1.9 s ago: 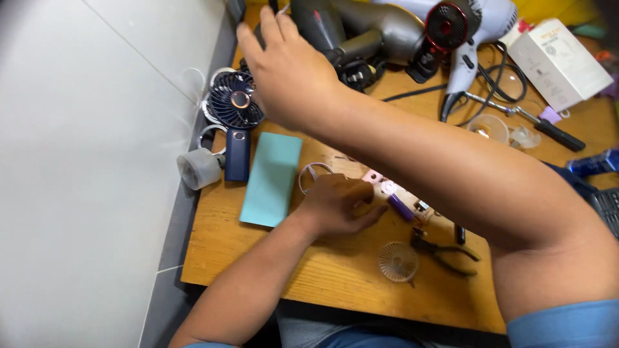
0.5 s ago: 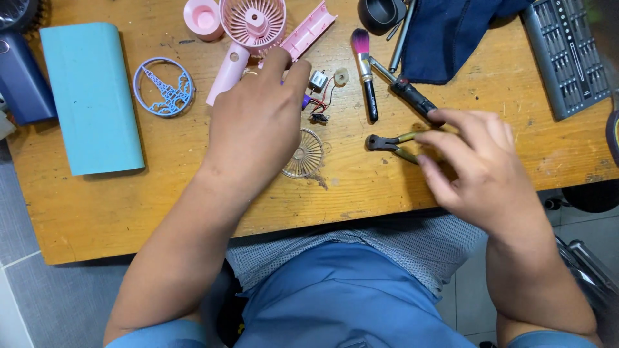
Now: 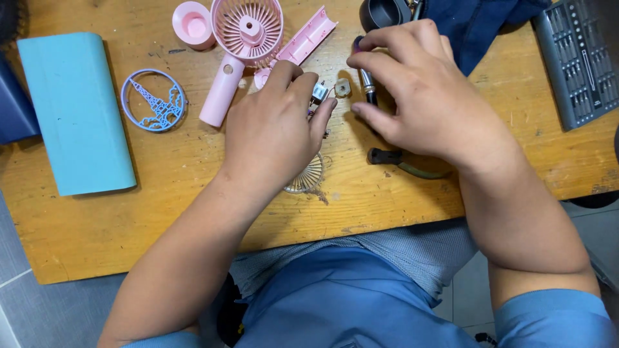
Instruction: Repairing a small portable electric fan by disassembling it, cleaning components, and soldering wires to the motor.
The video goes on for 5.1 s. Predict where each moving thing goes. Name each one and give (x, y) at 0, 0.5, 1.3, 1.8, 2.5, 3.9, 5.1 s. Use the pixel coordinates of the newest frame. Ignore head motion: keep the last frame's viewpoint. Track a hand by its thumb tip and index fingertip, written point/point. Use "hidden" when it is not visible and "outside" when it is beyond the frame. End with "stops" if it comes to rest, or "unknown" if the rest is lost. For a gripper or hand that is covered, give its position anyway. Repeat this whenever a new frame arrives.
small silver motor casing: (319, 92) (324, 94) (346, 111) (345, 114) (344, 109) (351, 134) hidden
copper-wound motor rotor: hidden hidden (357, 110) (356, 114) (351, 109) (355, 135) hidden
whitish plastic motor end cap with wires: (342, 88) (347, 94) (364, 108) (369, 117) (381, 133) (367, 135) (366, 119)
left hand: (324, 95)/(302, 87) (323, 100)/(306, 86) (345, 129)/(343, 98) (345, 139)/(347, 100) (336, 128)/(348, 99) (342, 152)/(356, 127) (346, 127)/(346, 79)
right hand: (363, 105)/(354, 57) (350, 103)/(347, 76) (364, 116)/(364, 85) (366, 128)/(370, 88) (382, 146)/(384, 104) (377, 142)/(368, 111) (377, 122)/(366, 93)

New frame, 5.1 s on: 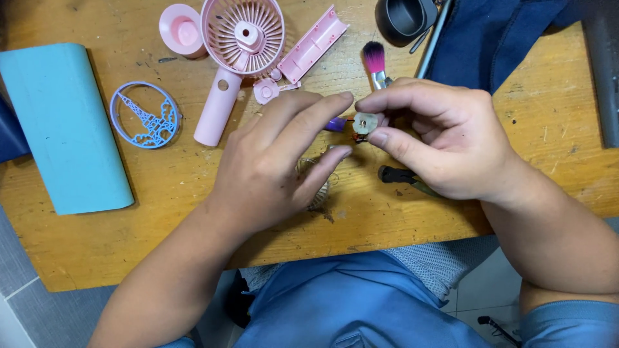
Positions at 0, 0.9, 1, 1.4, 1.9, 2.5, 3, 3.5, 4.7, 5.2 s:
small silver motor casing: hidden hidden hidden hidden hidden hidden (336, 155) (342, 156) (342, 168) (338, 165)
whitish plastic motor end cap with wires: (365, 123) (351, 138) (351, 138) (352, 137) (358, 144) (365, 150) (366, 143) (377, 123) (376, 113) (374, 115)
left hand: (342, 146)/(342, 97) (339, 149)/(347, 119) (339, 150)/(347, 119) (340, 149)/(349, 122) (345, 149)/(357, 127) (350, 151)/(364, 131) (333, 172)/(332, 137) (328, 167)/(341, 136) (328, 190)/(332, 119) (321, 186)/(332, 115)
right hand: (377, 139)/(365, 105) (367, 150)/(365, 141) (371, 144)/(371, 138) (457, 67)/(433, 65) (388, 149)/(366, 91) (384, 162)/(368, 108) (386, 159)/(385, 105) (390, 143)/(399, 88) (392, 132)/(398, 79) (390, 133)/(392, 82)

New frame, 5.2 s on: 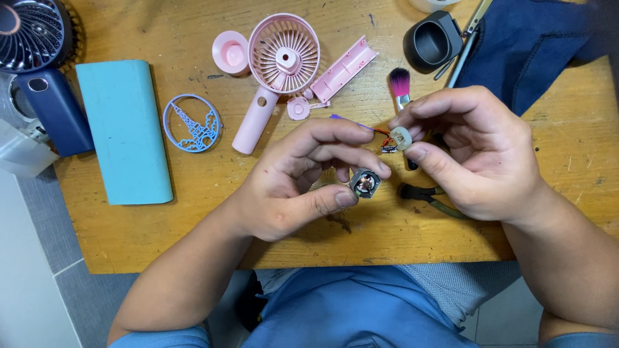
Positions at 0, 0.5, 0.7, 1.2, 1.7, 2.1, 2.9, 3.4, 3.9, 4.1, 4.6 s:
small silver motor casing: (365, 183) (368, 183) (362, 181) (352, 174) (348, 168) (347, 163) (346, 157) (353, 155) (367, 183) (372, 189) (374, 193)
copper-wound motor rotor: (365, 184) (368, 183) (362, 181) (362, 176) (362, 169) (361, 163) (360, 158) (367, 156) (382, 183) hidden hidden
whitish plastic motor end cap with wires: (400, 138) (399, 141) (399, 138) (410, 133) (414, 133) (410, 121) (399, 94) stops
dark blue cloth: (522, 53) (522, 53) (522, 53) (522, 53) (522, 53) (522, 53) (522, 53) (506, 75) (362, 150) (351, 145) (357, 149)
left hand: (347, 201)/(363, 136) (349, 198)/(370, 141) (343, 191)/(357, 168) (334, 162)/(360, 161) (335, 152)/(356, 155) (333, 148)/(353, 154) (332, 149)/(353, 138) (342, 167)/(357, 136) (353, 199)/(366, 169) (359, 204)/(374, 178) (359, 205)/(373, 180)
right hand: (415, 156)/(420, 110) (412, 160)/(416, 116) (407, 152)/(404, 115) (406, 161)/(398, 121) (398, 159)/(397, 117) (402, 156)/(401, 110) (490, 103)/(494, 66) (536, 67)/(538, 46) (408, 192)/(410, 160) (389, 195)/(390, 174) (395, 204)/(397, 178)

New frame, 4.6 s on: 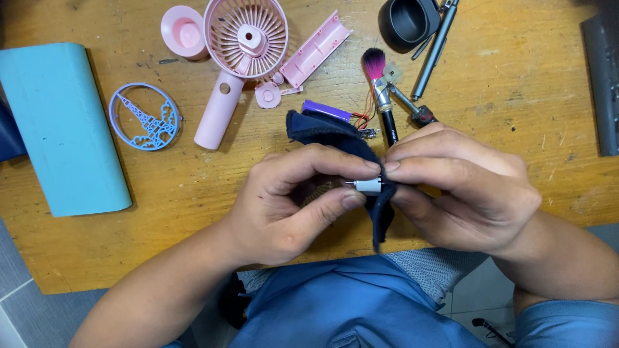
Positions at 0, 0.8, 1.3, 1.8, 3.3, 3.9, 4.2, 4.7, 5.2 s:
small silver motor casing: (368, 186) (368, 189) (369, 193) (361, 191) (347, 189) (351, 194) (348, 196) (351, 190) (361, 192)
copper-wound motor rotor: hidden hidden hidden (392, 190) (400, 195) (399, 198) (396, 208) (399, 203) (381, 202)
dark blue cloth: (348, 140) (349, 145) (351, 151) (368, 162) (393, 217) (395, 212) (387, 213) (387, 211) (373, 203)
left hand: (352, 200)/(366, 172) (356, 204)/(369, 178) (355, 207)/(368, 180) (348, 205)/(362, 179) (325, 191)/(352, 168) (329, 191)/(360, 174) (326, 190)/(361, 175) (328, 186)/(362, 171) (342, 197)/(366, 175)
right hand: (390, 196)/(391, 169) (384, 197)/(390, 183) (389, 195)/(395, 183) (407, 192)/(420, 183) (425, 192)/(421, 177) (423, 202)/(424, 181) (418, 217)/(425, 192) (417, 216)/(428, 190) (399, 212)/(410, 194)

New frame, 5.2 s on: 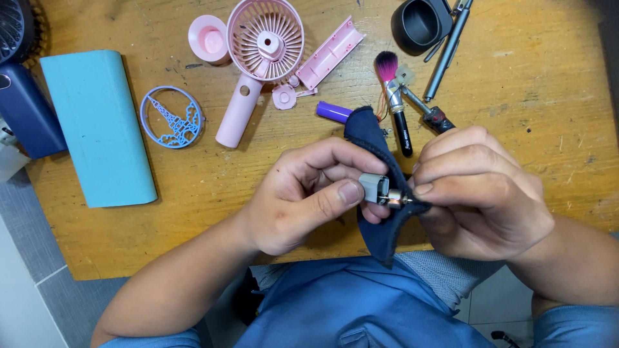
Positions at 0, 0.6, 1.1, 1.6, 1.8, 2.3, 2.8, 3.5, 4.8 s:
small silver motor casing: (373, 188) (371, 194) (371, 200) (372, 201) (372, 199) (369, 194) (370, 193) (373, 196) (358, 172)
copper-wound motor rotor: (394, 198) (390, 206) (383, 210) (383, 209) (384, 206) (387, 203) (386, 203) (388, 204) (372, 173)
dark blue cloth: (385, 198) (387, 205) (388, 203) (388, 204) (387, 204) (384, 199) (382, 199) (384, 200) (411, 196)
left hand: (353, 192)/(379, 170) (355, 201)/(374, 183) (357, 205)/(373, 189) (357, 206)/(373, 190) (358, 206)/(375, 187) (354, 202)/(373, 180) (354, 199)/(372, 179) (357, 203)/(375, 183) (343, 186)/(361, 156)
right hand: (412, 209)/(424, 190) (403, 227)/(419, 223) (398, 227)/(408, 233) (393, 227)/(404, 221) (396, 218)/(405, 214) (399, 213)/(416, 215) (398, 212)/(414, 216) (400, 212)/(416, 215) (455, 215)/(510, 166)

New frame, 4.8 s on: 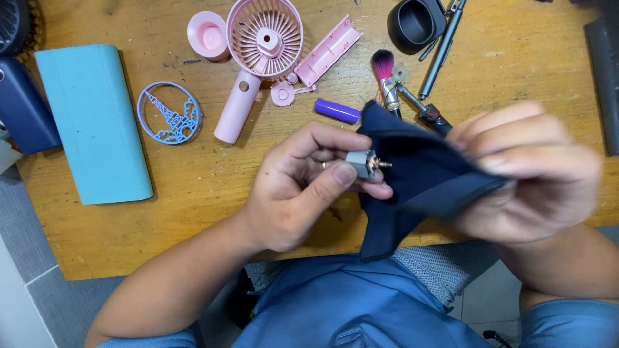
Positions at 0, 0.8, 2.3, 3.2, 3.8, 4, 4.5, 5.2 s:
small silver motor casing: (361, 163) (355, 154) (373, 170) (322, 100) (326, 113) (328, 114) (333, 121) (344, 122)
copper-wound motor rotor: (375, 163) (363, 152) (384, 172) (335, 98) (339, 112) (342, 114) (346, 120) (358, 122)
whitish plastic motor end cap with wires: (400, 73) (400, 73) (400, 73) (400, 73) (400, 73) (395, 75) (381, 99) (387, 121)
dark blue cloth: (416, 179) (502, 20) stops
left hand: (347, 176)/(363, 147) (335, 157)/(364, 135) (358, 178)/(377, 152) (312, 113)/(315, 83) (316, 129)/(320, 95) (320, 132)/(325, 100) (325, 135)/(330, 104) (336, 136)/(342, 106)
right hand: (455, 205)/(507, 154) (525, 51)/(547, 18) (389, 175)/(395, 167) (396, 125)/(375, 95) (403, 95)/(411, 46) (402, 94)/(404, 41) (387, 113)/(382, 72) (386, 142)/(381, 106)

